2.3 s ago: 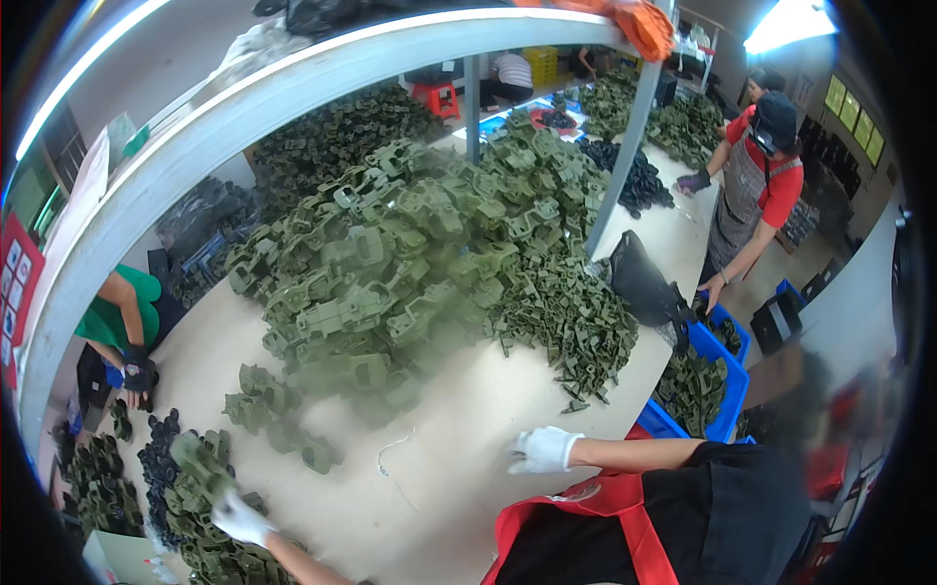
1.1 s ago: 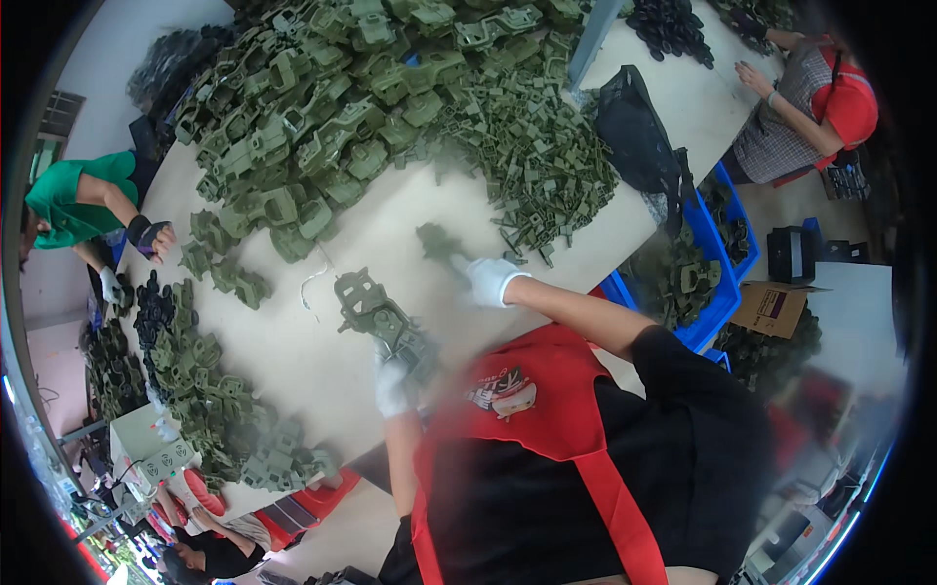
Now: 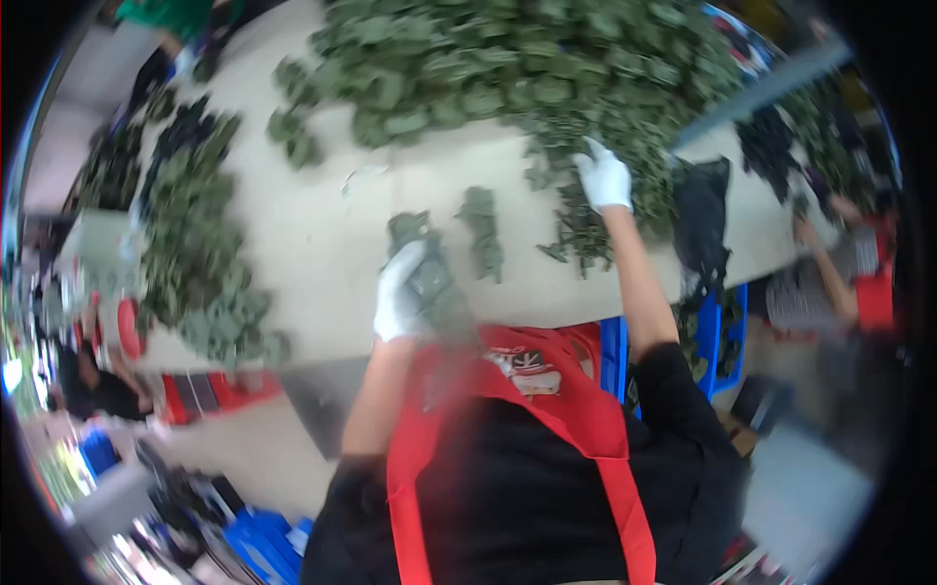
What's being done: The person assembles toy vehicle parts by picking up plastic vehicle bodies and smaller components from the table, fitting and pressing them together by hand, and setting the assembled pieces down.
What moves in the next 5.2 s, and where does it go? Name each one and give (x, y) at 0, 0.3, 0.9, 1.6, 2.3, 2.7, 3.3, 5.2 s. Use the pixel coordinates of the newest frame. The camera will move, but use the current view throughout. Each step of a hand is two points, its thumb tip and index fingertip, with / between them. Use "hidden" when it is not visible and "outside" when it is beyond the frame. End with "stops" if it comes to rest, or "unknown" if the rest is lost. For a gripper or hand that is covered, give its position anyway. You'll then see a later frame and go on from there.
green toy vehicle body: (427, 275) (426, 275) (439, 291) (457, 283) (408, 245) (403, 257) (396, 255) (396, 223)
green toy vehicle chassis: (482, 231) (482, 231) (482, 231) (482, 231) (482, 231) (482, 231) (482, 231) (411, 222)
small green plastic part: hidden hidden hidden hidden (470, 259) (462, 271) (446, 264) hidden
left hand: (412, 250)/(424, 232) (426, 260)/(408, 228) (449, 279)/(421, 248) (471, 295)/(454, 268) (426, 250)/(419, 231) (437, 266)/(420, 239) (431, 263)/(421, 238) (400, 223)/(416, 194)
right hand: (566, 163)/(569, 145) (460, 239)/(459, 221) (451, 243)/(458, 236) (536, 173)/(540, 164) (485, 266)/(483, 247) (471, 285)/(476, 268) (460, 275)/(462, 263) (461, 236)/(453, 205)

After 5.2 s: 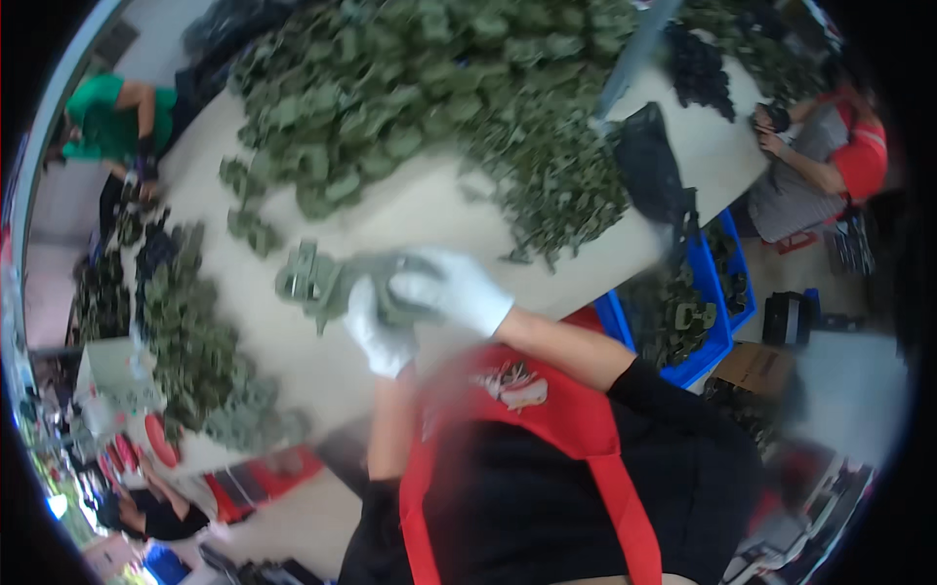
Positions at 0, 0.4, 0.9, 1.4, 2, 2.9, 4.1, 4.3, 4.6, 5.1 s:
green toy vehicle body: (348, 285) (407, 322) (465, 327) (464, 335) (427, 342) (427, 306) (395, 319) (361, 313) (232, 264) hidden
green toy vehicle chassis: (359, 281) (415, 316) (467, 324) (468, 330) (427, 343) (426, 307) (396, 319) (360, 313) (231, 264) hidden
left hand: (352, 284)/(361, 253) (404, 330)/(367, 283) (483, 358)/(455, 321) (475, 349)/(458, 314) (447, 357)/(429, 323) (424, 323)/(374, 288) (408, 360)/(394, 333) (376, 354)/(362, 333) (248, 272)/(250, 271) (282, 298)/(268, 299)
right hand: (402, 280)/(393, 253) (443, 325)/(423, 284) (480, 337)/(448, 293) (487, 301)/(467, 270) (433, 360)/(424, 323) (438, 342)/(423, 289) (396, 308)/(385, 284) (381, 287)/(373, 260) (273, 325)/(255, 317) (238, 371)/(233, 375)

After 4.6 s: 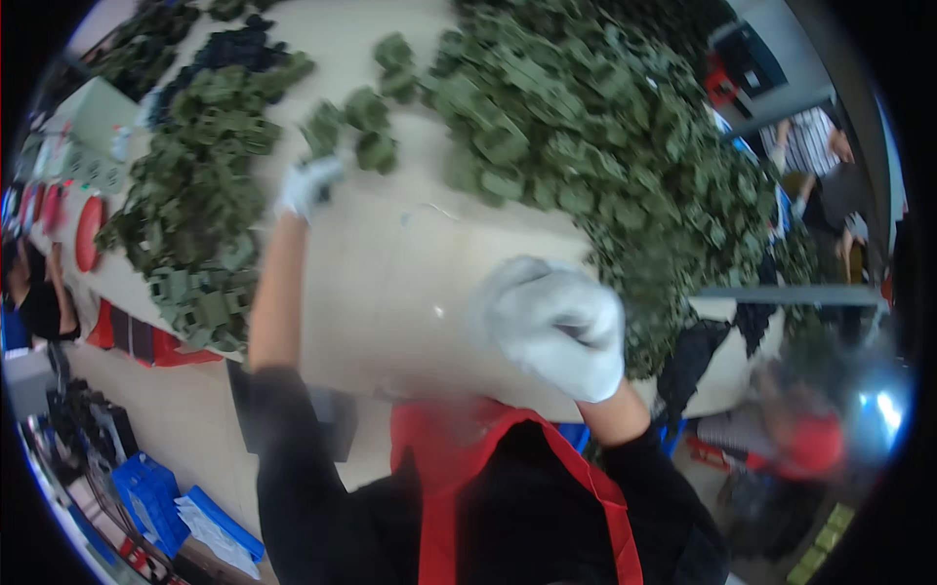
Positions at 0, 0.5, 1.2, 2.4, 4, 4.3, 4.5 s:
green toy vehicle body: hidden (301, 294) (255, 333) (633, 443) (695, 441) (588, 402) (702, 436)
green toy vehicle chassis: hidden hidden hidden (687, 511) (612, 350) (602, 356) (602, 356)
left hand: (335, 163)/(333, 161) (354, 223)/(332, 207) (271, 276)/(237, 288) (481, 310)/(488, 285) (460, 355)/(470, 330) (443, 320)/(449, 314) (480, 326)/(482, 317)
right hand: (513, 371)/(495, 342) (488, 435)/(458, 425) outside (534, 348)/(540, 297) (506, 335)/(516, 314) (562, 272)/(562, 272) (561, 280)/(564, 280)

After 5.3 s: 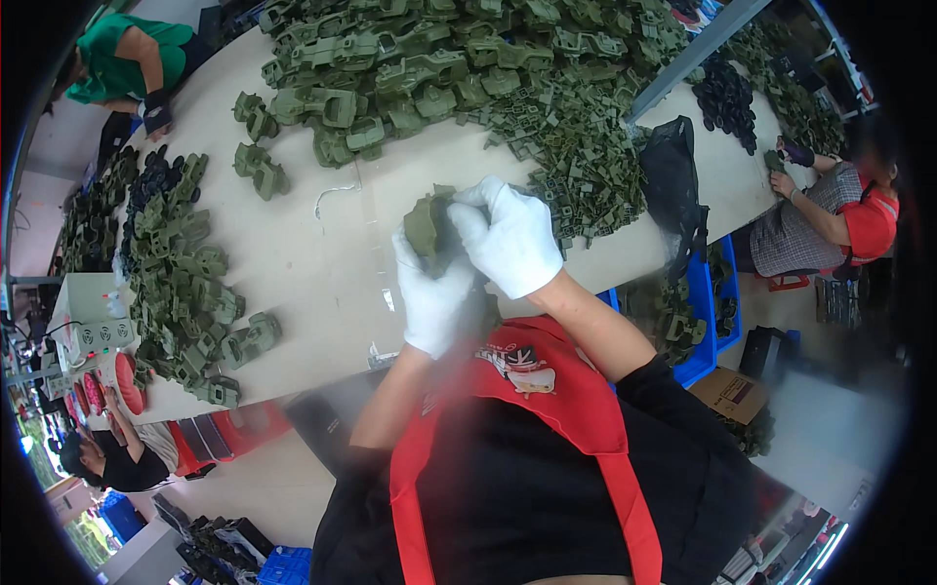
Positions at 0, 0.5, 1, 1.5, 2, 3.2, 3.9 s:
green toy vehicle body: (442, 256) (440, 260) (435, 295) (376, 239) (393, 224) (408, 215) (376, 264)
green toy vehicle chassis: (444, 196) (444, 196) (444, 196) (444, 196) (444, 196) (444, 196) (437, 226)
small green plastic part: hidden hidden hidden (476, 201) (445, 245) hidden hidden
left hand: (471, 255)/(435, 214) (453, 267)/(423, 223) (423, 307)/(429, 287) (363, 230)/(384, 217) (413, 231)/(401, 206) (409, 208)/(423, 193) (364, 260)/(368, 241)
right hand: (462, 210)/(470, 204) (450, 217)/(458, 211) (519, 195)/(519, 194) (491, 205)/(492, 200) (452, 251)/(463, 244) (501, 211)/(496, 182) (432, 232)/(449, 224)

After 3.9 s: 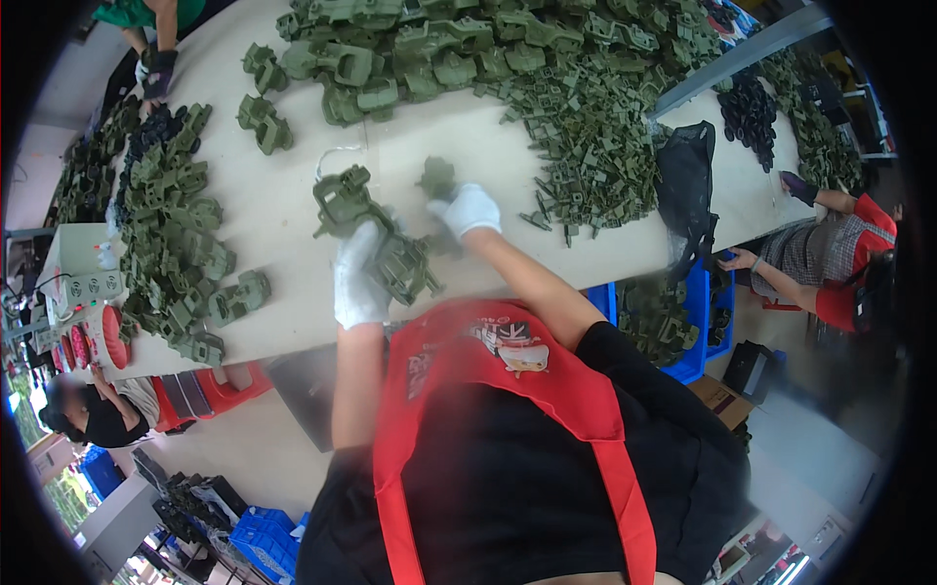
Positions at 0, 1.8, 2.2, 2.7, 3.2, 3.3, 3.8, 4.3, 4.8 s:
green toy vehicle body: (375, 234) (373, 234) (380, 228) (381, 224) (351, 238) (345, 234) (354, 220) (352, 230) (361, 234)
green toy vehicle chassis: (441, 200) (372, 215) (384, 212) (393, 206) (462, 201) (477, 219) (452, 201) stops
left hand: (363, 229)/(369, 210) (301, 224)/(348, 162) (299, 213)/(346, 158) (345, 224)/(355, 189) (306, 231)/(342, 209) (313, 230)/(343, 204) (371, 219)/(356, 197) (374, 238)/(362, 210) (397, 243)/(379, 216)
right hand: (434, 206)/(453, 199) (367, 178)/(346, 159) (377, 169)/(354, 141) (402, 192)/(391, 175) (468, 182)/(465, 165) (477, 200)/(477, 187) (427, 229)/(424, 217) (419, 247)/(428, 234) (430, 255)/(433, 249)

